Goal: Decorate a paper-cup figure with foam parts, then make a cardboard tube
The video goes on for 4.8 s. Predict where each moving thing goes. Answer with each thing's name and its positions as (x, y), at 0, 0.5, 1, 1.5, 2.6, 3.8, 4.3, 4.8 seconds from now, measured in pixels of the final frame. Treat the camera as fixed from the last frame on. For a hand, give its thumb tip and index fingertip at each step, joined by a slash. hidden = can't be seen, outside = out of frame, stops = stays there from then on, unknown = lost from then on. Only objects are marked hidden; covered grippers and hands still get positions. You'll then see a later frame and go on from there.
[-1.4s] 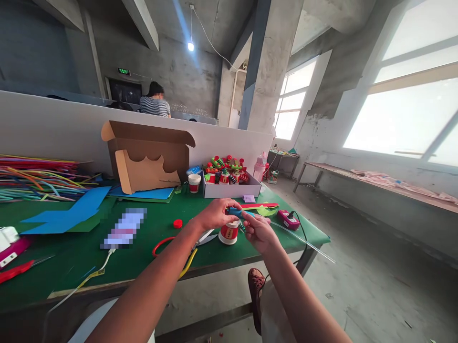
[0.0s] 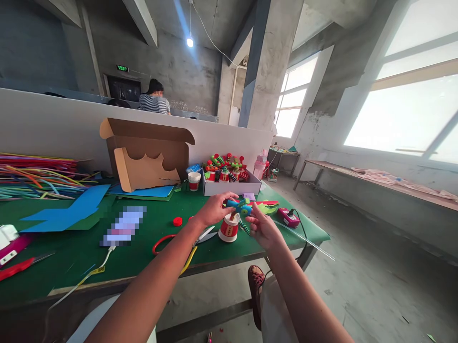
red bottle cap: (177, 221) (177, 221) (177, 221) (177, 221) (178, 221) (191, 220) (189, 218) (178, 221)
left hand: (237, 209)/(241, 200) (238, 206)/(238, 201) (237, 206)/(236, 199) (236, 205)/(236, 195) (182, 214)/(184, 216) (197, 223)/(198, 216) (190, 221)/(193, 217) (225, 220)/(220, 202)
right hand: (249, 200)/(250, 211) (242, 198)/(242, 196) (241, 192)/(241, 194) (248, 194)/(245, 193) (235, 191)/(230, 191) (245, 203)/(246, 194) (244, 207)/(247, 206) (242, 204)/(242, 202)

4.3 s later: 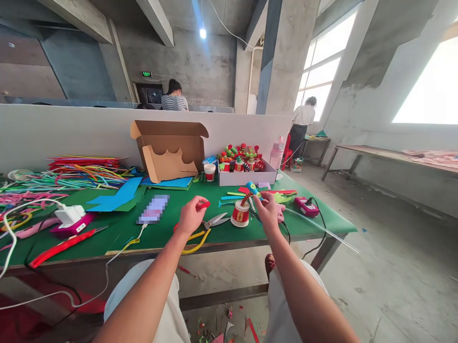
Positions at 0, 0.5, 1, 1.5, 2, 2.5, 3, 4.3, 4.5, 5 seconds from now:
red and white paper-cup figure with blue head: (241, 211) (242, 211) (230, 193) (207, 191) (206, 191) (207, 190) (208, 188) (205, 189) (205, 189) (208, 187)
left hand: (205, 207)/(207, 203) (236, 207)/(232, 190) (232, 194)/(227, 188) (210, 189)/(203, 186) (210, 190)/(202, 186) (202, 184)/(196, 183) (236, 205)/(231, 209) (191, 192)/(189, 187) (190, 189)/(187, 187) (201, 170)/(201, 167)
right hand: (254, 194)/(258, 195) (253, 191)/(254, 190) (261, 189)/(263, 187) (253, 192)/(252, 193) (257, 190)/(256, 192) (255, 192)/(255, 192) (233, 206)/(229, 209) (236, 207)/(236, 218) (234, 208)/(235, 220) (228, 208)/(227, 220)

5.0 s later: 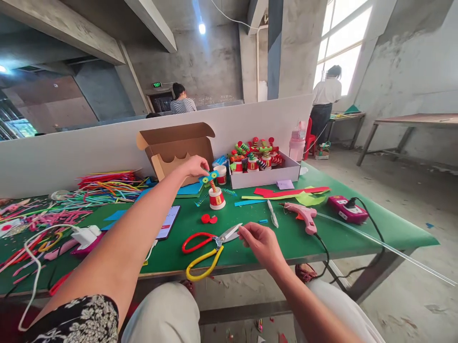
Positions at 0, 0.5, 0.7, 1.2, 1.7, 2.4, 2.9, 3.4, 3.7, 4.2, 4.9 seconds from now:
left hand: (208, 176)/(208, 172) (214, 178)/(216, 175) (215, 179)/(216, 174) (213, 176)/(216, 166) (215, 178)/(217, 168) (216, 177)/(214, 160) (203, 179)/(201, 162) (214, 179)/(209, 163) (218, 179)/(213, 165) (214, 180)/(210, 164) (215, 179)/(209, 167)
right hand: (239, 225)/(240, 239) (243, 226)/(245, 240) (244, 226)/(245, 240) (244, 227)/(246, 241) stops

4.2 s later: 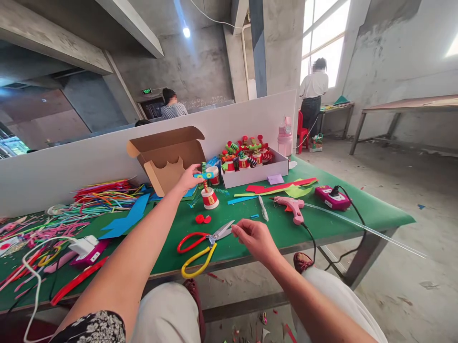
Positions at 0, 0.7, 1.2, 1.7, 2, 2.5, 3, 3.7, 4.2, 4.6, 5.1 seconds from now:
left hand: (206, 181)/(201, 165) (206, 179)/(200, 169) (205, 179)/(200, 170) (207, 180)/(202, 171) (205, 180)/(201, 169) (207, 179)/(202, 170) (203, 178)/(200, 169) (197, 176)/(196, 169) (186, 196)/(185, 198) (182, 208)/(187, 211) (215, 227)/(222, 228)
right hand: (233, 225)/(236, 238) (233, 225)/(237, 238) (234, 226)/(237, 238) (234, 226)/(237, 239) (234, 226)/(237, 239) (233, 226)/(235, 239) (233, 226)/(235, 239) (234, 227)/(237, 239) (237, 224)/(240, 236) (242, 217)/(245, 227) (226, 235)/(225, 241)

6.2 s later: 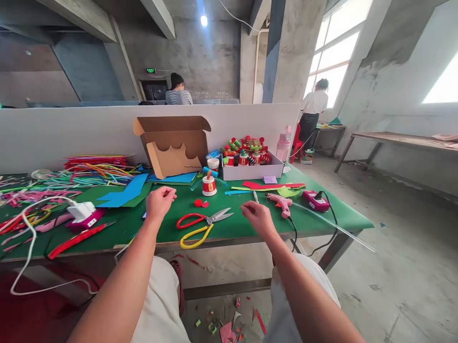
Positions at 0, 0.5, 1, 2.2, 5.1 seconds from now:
red bottle cap: (198, 203) (199, 201) hidden (187, 205) (187, 205)
scissors with red and yellow handles: (207, 222) (207, 222) (207, 222) (207, 222) (239, 190)
left hand: (175, 188)/(176, 193) (197, 203)/(204, 200) (191, 205)/(191, 204) (174, 196)/(181, 195) unknown
right hand: (242, 207)/(240, 211) (236, 210)/(235, 216) (237, 210)/(238, 216) (240, 208)/(241, 219) (241, 197)/(233, 192)

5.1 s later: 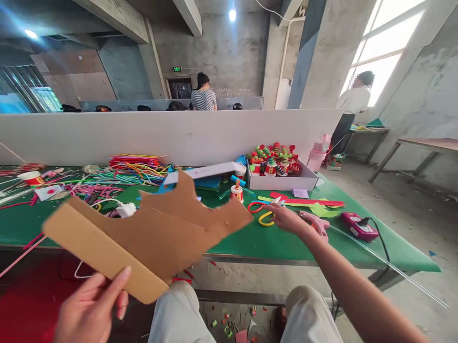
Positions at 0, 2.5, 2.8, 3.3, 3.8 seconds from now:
cut brown cardboard sheet: hidden (264, 227) (256, 237) (279, 262) hidden
right hand: (272, 215)/(263, 208) (279, 228)/(276, 234) (277, 227)/(272, 229) (336, 253)/(300, 253) unknown

